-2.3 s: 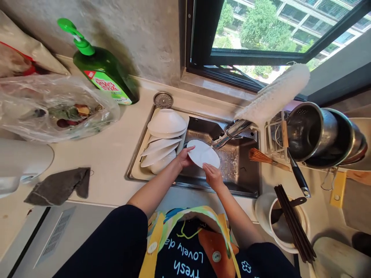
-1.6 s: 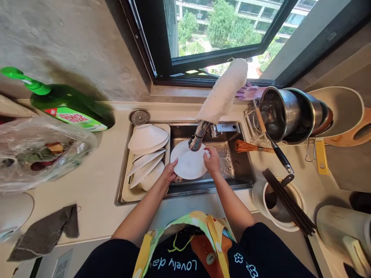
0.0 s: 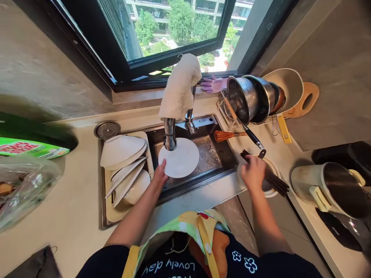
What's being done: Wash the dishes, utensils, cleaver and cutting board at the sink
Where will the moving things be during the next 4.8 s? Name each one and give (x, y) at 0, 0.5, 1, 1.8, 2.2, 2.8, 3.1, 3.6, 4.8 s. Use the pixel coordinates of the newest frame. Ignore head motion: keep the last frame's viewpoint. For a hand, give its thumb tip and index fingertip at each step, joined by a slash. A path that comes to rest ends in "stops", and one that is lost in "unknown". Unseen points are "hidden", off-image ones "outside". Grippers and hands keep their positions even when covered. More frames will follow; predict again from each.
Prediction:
white plate: (179, 158) (178, 157) (173, 162) (171, 163) (172, 159) (174, 159) (171, 163) (164, 181) (120, 191)
bunch of dark chopsticks: (265, 172) (262, 170) (185, 158) (178, 151) (194, 130) (196, 123) (201, 136) (200, 160) (168, 177)
left hand: (167, 159)/(168, 156) (164, 158)/(165, 155) (160, 162)/(160, 158) (157, 165)/(160, 162) (158, 163)/(159, 160) (160, 161)/(159, 160) (161, 163)/(158, 158) (155, 189)/(156, 177) (110, 215)/(119, 199)
right hand: (242, 165)/(243, 158) (250, 163)/(249, 159) (175, 156)/(175, 154) (174, 157)/(174, 157) (197, 137)/(194, 127) (198, 128)/(197, 124) (198, 137)/(199, 141) (193, 158)/(193, 160) (152, 176)/(153, 178)

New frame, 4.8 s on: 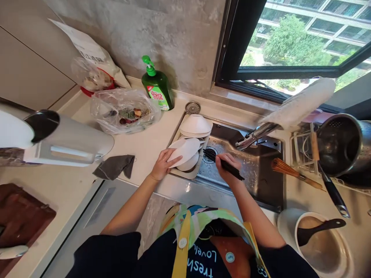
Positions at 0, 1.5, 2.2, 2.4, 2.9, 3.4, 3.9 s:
bunch of dark chopsticks: (228, 167) (199, 155) stops
pull-out faucet spray head: (242, 144) (242, 144) (243, 136) (241, 137) (239, 139) (244, 144) (228, 157)
left hand: (170, 163)/(181, 157) (179, 159)/(175, 148) (257, 143)/(252, 132) (258, 144)/(252, 134) (251, 148)/(245, 136) (246, 151)/(246, 143) (228, 166)/(230, 160)
right hand: (217, 158)/(214, 159) (208, 163)/(204, 152) (259, 140)/(256, 142) (260, 141)/(257, 144) (271, 146)/(276, 139) (245, 143)/(249, 135) (229, 157)/(231, 155)

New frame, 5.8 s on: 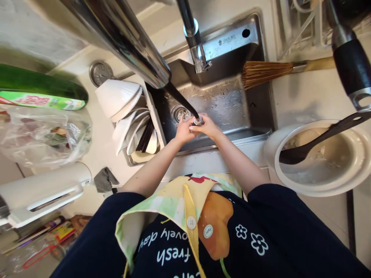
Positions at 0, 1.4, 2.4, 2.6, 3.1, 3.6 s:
pull-out faucet spray head: (198, 121) (188, 127) (181, 120) (180, 118) (179, 114) (179, 111)
left hand: (199, 129)/(200, 122) (188, 130)/(187, 123) (180, 123)/(180, 116) (180, 120)/(180, 114) (177, 114)/(177, 109) (178, 111)/(176, 105)
right hand: (188, 127)/(191, 121) (187, 123)/(186, 125) (180, 118)/(179, 119) (180, 116)/(179, 117) (177, 111)/(177, 112) (177, 108)/(177, 110)

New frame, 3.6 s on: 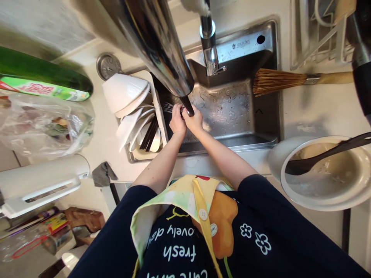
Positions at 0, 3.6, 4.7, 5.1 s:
pull-out faucet spray head: (185, 111) (242, 129) (239, 115) (234, 111)
right hand: (184, 109)/(184, 111) (247, 123)/(248, 122) (236, 110)/(238, 109) (230, 104)/(229, 103)

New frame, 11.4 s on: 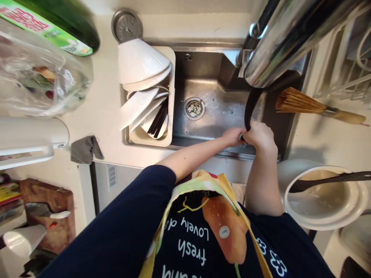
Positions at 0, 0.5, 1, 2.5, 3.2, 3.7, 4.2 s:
pull-out faucet spray head: (243, 137) (250, 125) (244, 117) (199, 82) (190, 97) (195, 116) (213, 129)
right hand: (244, 133)/(245, 130) (253, 117)/(253, 115) (245, 112)/(244, 113) (206, 79)/(210, 81) (196, 91)/(199, 95) (195, 112)/(197, 112) (214, 126)/(215, 128)

